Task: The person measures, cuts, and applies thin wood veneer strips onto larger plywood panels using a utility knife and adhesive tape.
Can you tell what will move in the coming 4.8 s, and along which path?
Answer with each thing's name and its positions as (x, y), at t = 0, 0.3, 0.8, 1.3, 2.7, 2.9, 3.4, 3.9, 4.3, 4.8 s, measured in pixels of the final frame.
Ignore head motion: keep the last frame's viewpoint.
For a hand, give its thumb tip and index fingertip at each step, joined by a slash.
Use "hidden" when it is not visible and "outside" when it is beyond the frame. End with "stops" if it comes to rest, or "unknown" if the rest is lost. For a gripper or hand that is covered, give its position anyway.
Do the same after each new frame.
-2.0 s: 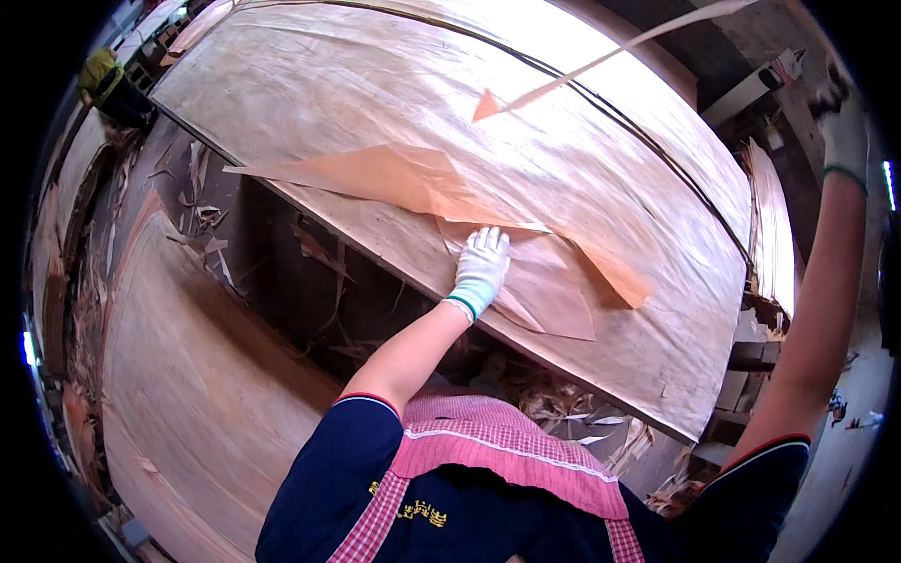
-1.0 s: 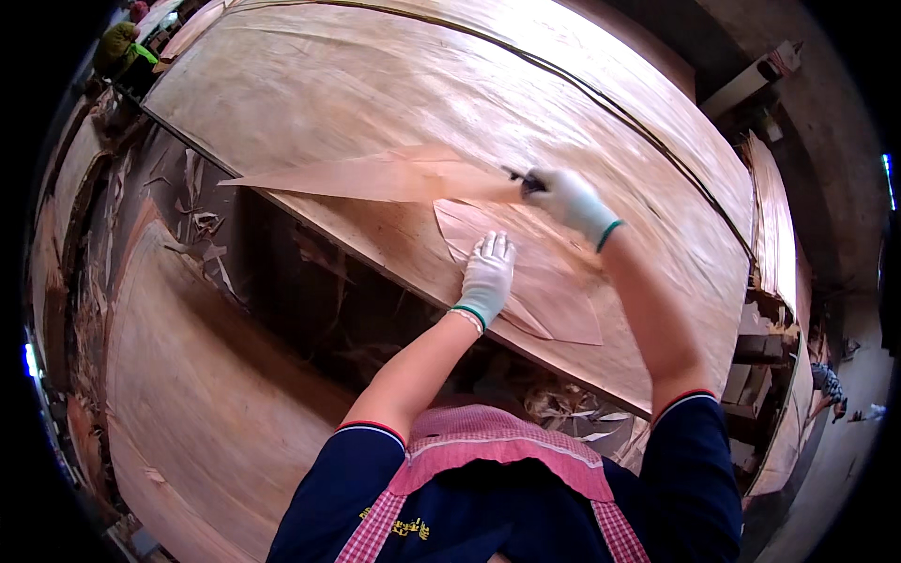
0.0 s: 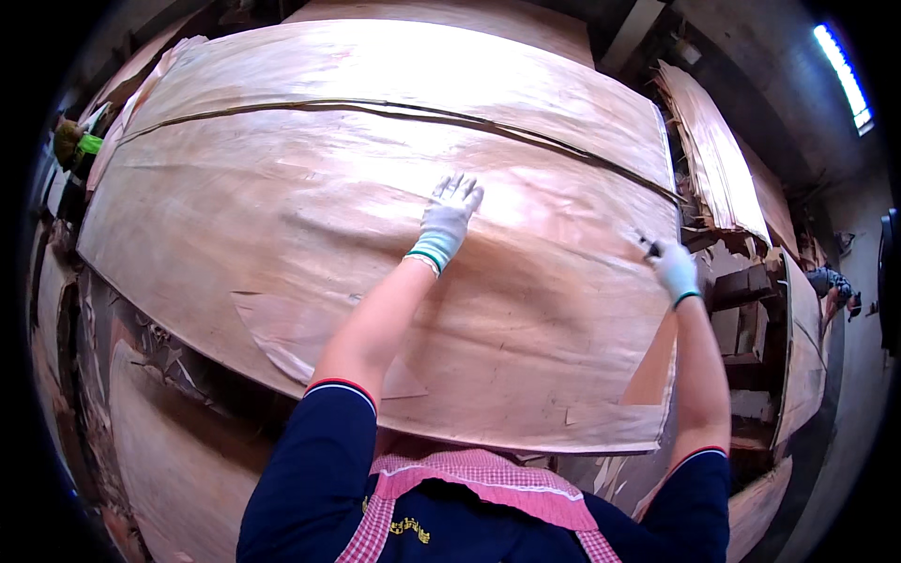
black utility knife: (648, 245) (551, 207) (452, 211) (515, 210) (649, 234) (742, 374) (685, 514) (767, 488) (800, 377) (766, 321)
tapered veneer strip: (514, 204) (498, 216) (499, 203) (476, 211) (541, 161) (727, 299) (616, 508) hidden hidden hidden
left hand: (468, 203)/(482, 188) (479, 228)/(472, 205) (445, 203)/(441, 187) (460, 214)/(437, 186) (475, 201)/(489, 189) (555, 325)/(588, 307) (654, 445)/(663, 435) (696, 362)/(697, 352) (651, 260)/(644, 255) (743, 321)/(741, 317)
right hand: (650, 258)/(657, 252) (552, 220)/(551, 231) (460, 217)/(466, 216) (520, 215)/(515, 209) (647, 238)/(653, 235) (737, 369)/(737, 370) (687, 510)/(686, 511) (794, 500)/(790, 503) (818, 377)/(810, 386) (764, 322)/(766, 307)

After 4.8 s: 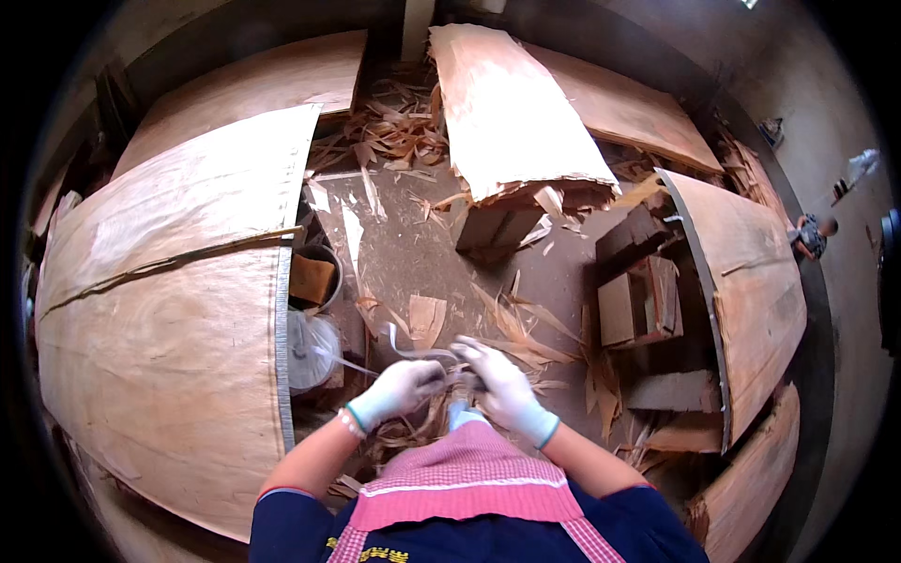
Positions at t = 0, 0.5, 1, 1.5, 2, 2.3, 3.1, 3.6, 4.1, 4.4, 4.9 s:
black utility knife: (472, 380) (444, 312) (382, 306) (349, 248) (380, 188) (325, 252) (338, 441) outside outside outside outside
white tape strip: (420, 352) (427, 324) (371, 318) (331, 266) (358, 243) (326, 280) outside outside outside outside outside
left hand: (439, 380)/(439, 372) (422, 345)/(415, 342) (372, 327)/(371, 324) (338, 266)/(334, 265) (327, 302)/(324, 304) (318, 295)/(315, 307) (367, 520)/(369, 523) outside outside unknown
right hand: (475, 380)/(459, 353) (457, 317)/(438, 309) (385, 309)/(381, 306) (348, 255)/(344, 256) (383, 193)/(376, 191) (317, 259)/(317, 260) (341, 436)/(328, 455) outside outside outside outside

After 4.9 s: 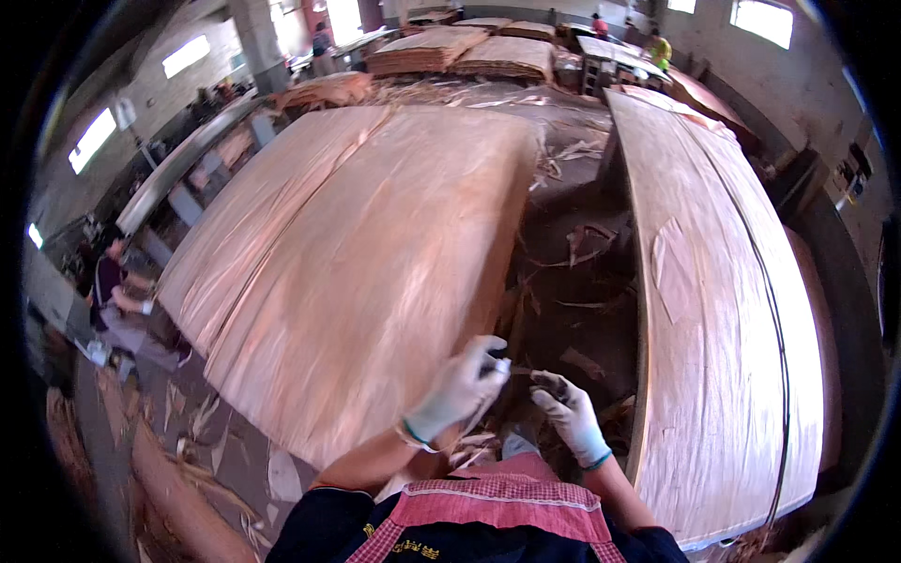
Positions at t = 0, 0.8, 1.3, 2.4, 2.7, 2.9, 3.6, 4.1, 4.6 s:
black utility knife: (549, 384) (655, 247) (666, 208) (642, 205) (648, 224) (646, 231) (646, 270) (667, 299) (674, 318)
white tape strip: (515, 372) (644, 251) (657, 196) (651, 193) (664, 219) (665, 226) (653, 268) (669, 293) (677, 313)
left hand: (497, 371)/(494, 344) (651, 225)/(652, 224) (657, 189)/(662, 194) (659, 184)/(661, 184) (684, 219)/(687, 218) (688, 228)/(693, 228) (654, 243)/(668, 251) (653, 267)/(667, 278) (684, 295)/(695, 305)
right hand: (541, 392)/(538, 377) (648, 240)/(645, 243) (658, 203)/(658, 204) (640, 200)/(637, 203) (648, 219)/(645, 220) (648, 227)/(645, 227) (649, 266)/(645, 266) (668, 293)/(663, 294) (681, 307)/(669, 316)

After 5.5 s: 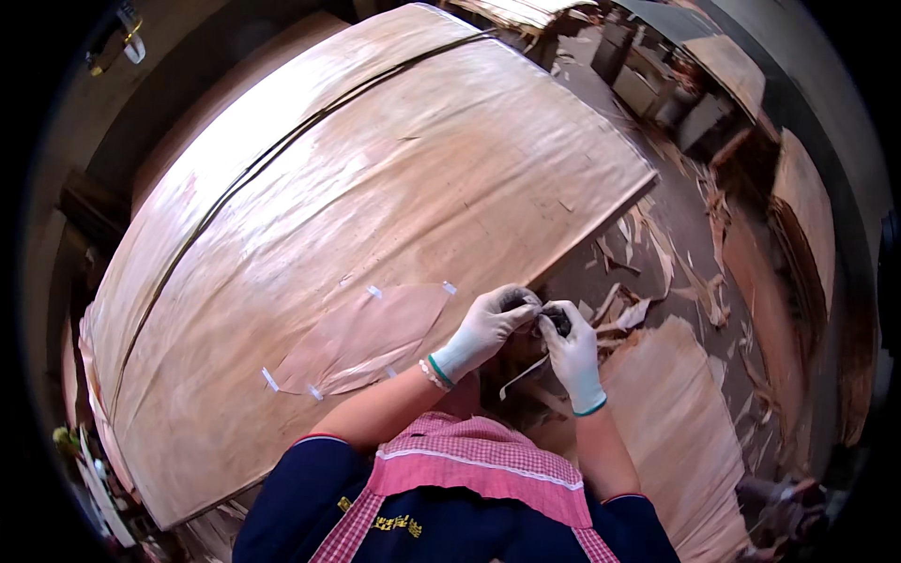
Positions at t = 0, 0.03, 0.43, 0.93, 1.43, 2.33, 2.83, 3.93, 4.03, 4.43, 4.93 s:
black utility knife: (556, 320) (555, 311) (443, 238) (394, 196) (419, 143) (690, 131) hidden (564, 23) (538, 12) (494, 25) (469, 43)
white tape strip: (535, 317) (535, 306) (402, 231) (371, 197) (402, 151) (699, 155) hidden hidden hidden hidden hidden
long thin bamboo stick: (253, 169) (253, 169) (253, 169) (253, 169) (253, 169) (253, 169) (253, 169) (253, 169) (253, 169) (415, 10) (396, 16)
left hand: (531, 306)/(535, 303) (529, 296)/(533, 295) (366, 221)/(366, 220) (343, 183)/(332, 177) (388, 175)/(377, 165) (421, 163)/(411, 163) (602, 104)/(595, 99) (526, 56)/(527, 61) (518, 52)/(516, 59) (476, 38)/(477, 37) (473, 37)/(474, 38)
right hand: (541, 315)/(543, 313) (539, 309)/(542, 307) (436, 243)/(444, 242) (383, 203)/(390, 206) (411, 151)/(418, 156) (683, 139)/(688, 143) (725, 205)/(718, 210) (568, 25)/(566, 27) (540, 17)/(540, 20) (479, 27)/(480, 31) (471, 44)/(468, 47)

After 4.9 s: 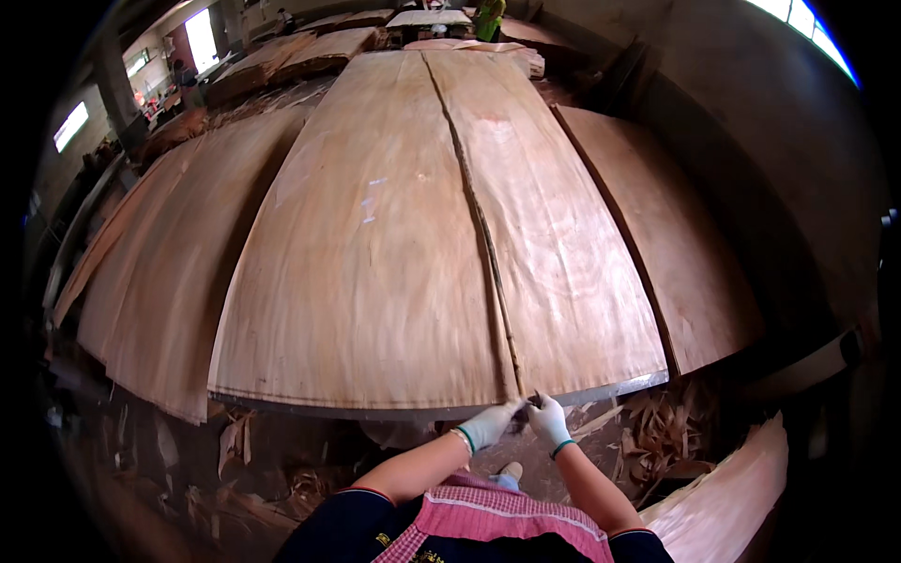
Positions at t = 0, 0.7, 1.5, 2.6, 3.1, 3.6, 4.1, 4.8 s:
black utility knife: (532, 404) (583, 399) (586, 405) outside outside outside (790, 474) (771, 257)
long thin bamboo stick: (476, 211) (365, 245) (376, 203) (400, 151) stops
large pale veneer sheet: (429, 218) (440, 254) (441, 221) hidden hidden hidden hidden (231, 217)
long reddish veneer sheet: (732, 500) (732, 500) (732, 500) (722, 534) (729, 551) (772, 523) (819, 352) (726, 214)
left hand: (522, 398)/(532, 410) (328, 405)/(339, 416) (348, 406)/(348, 408) (520, 303)/(514, 292) (695, 467)/(694, 467) (738, 510)/(735, 511) (784, 265)/(787, 268) (714, 182)/(709, 179)
right hand: (526, 403)/(528, 402) (598, 373)/(594, 379) (589, 378)/(593, 379) outside outside outside (788, 478)/(794, 471) (767, 256)/(768, 249)

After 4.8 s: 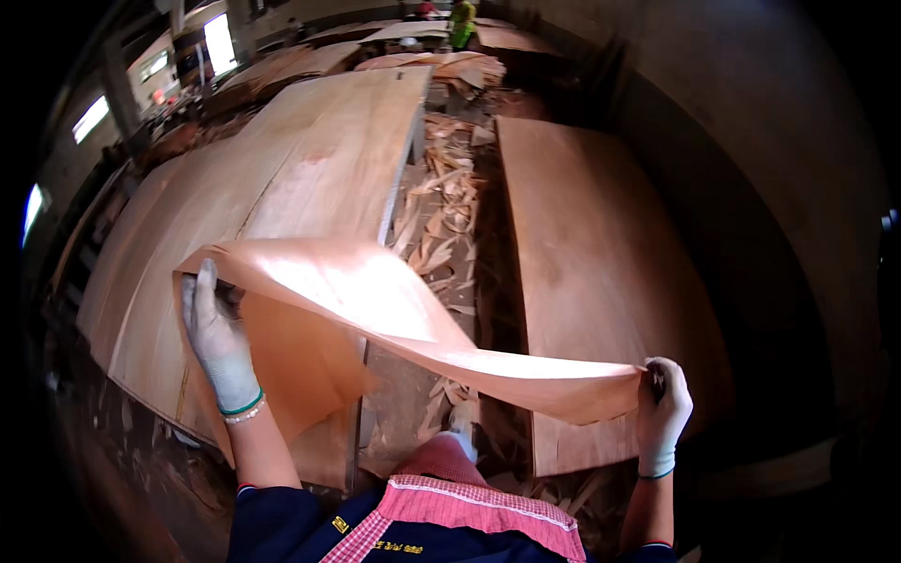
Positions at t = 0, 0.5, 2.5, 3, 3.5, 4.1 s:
black utility knife: (656, 383) (558, 155) hidden hidden hidden (380, 79)
long reddish veneer sheet: (366, 303) (420, 186) (399, 81) stops
left hand: (208, 261)/(215, 256) (304, 116)/(303, 118) (382, 28)/(375, 27) unknown
right hand: (648, 378)/(653, 365) (556, 153)/(556, 145) (480, 3)/(478, 3) (467, 18)/(465, 19) (428, 20)/(425, 22) (383, 80)/(379, 79)

